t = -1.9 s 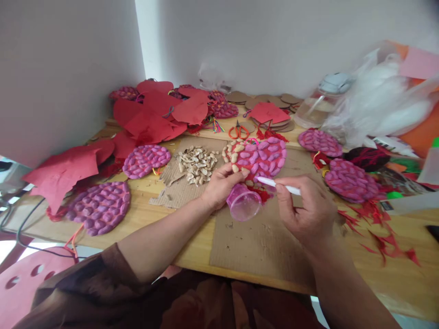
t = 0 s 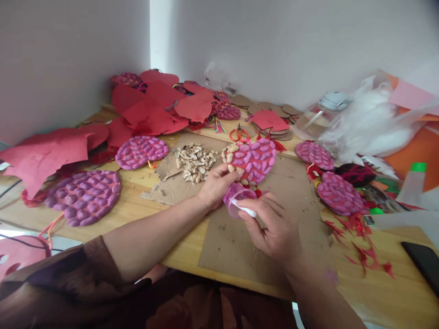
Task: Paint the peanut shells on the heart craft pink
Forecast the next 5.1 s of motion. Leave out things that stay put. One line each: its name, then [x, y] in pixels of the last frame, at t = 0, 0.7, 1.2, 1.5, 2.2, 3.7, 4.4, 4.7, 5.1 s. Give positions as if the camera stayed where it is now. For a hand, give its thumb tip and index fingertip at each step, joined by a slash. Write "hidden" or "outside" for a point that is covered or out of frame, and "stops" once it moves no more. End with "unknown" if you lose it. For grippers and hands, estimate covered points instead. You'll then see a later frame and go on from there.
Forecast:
white paint brush pen: [244, 208] [250, 208] [290, 186] [277, 189] [269, 191] stops
right hand: [242, 211]/[237, 205] [254, 211]/[248, 208] [302, 184]/[293, 182] [280, 191]/[276, 187] [272, 191]/[269, 191] [271, 193]/[267, 194] [272, 194]/[267, 195] stops

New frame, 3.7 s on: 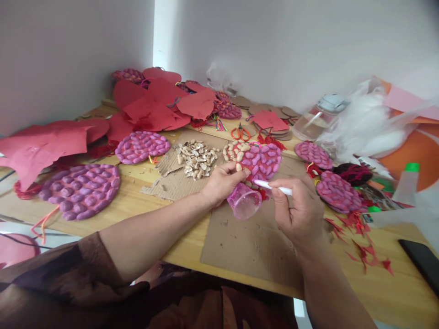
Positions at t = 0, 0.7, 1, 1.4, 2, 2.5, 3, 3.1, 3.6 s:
heart craft with partly painted peanut shells: [254, 160] [254, 157] [254, 155] [254, 155] [258, 156] [257, 157] [254, 157] [252, 154] [249, 151]
small plastic cup of pink paint: [244, 201] [243, 197] [243, 196] [242, 195] [243, 198] [243, 198] [238, 189] [237, 185] [240, 184]
white paint brush pen: [272, 187] [272, 187] [273, 186] [274, 186] [283, 183] [282, 182] [290, 180] [293, 181] [252, 199]
left hand: [252, 171]/[243, 177] [251, 168]/[240, 174] [250, 167]/[241, 172] [251, 167]/[240, 172] [254, 170]/[246, 172] [255, 169]/[245, 173] [246, 167]/[241, 167] [242, 165]/[236, 166] [247, 162]/[237, 163]
right hand: [275, 187]/[271, 188] [276, 188]/[272, 188] [278, 188]/[273, 187] [278, 188]/[274, 187] [286, 186]/[282, 183] [286, 185]/[282, 182] [292, 185]/[291, 178] [299, 187]/[297, 178] [252, 200]/[252, 192]

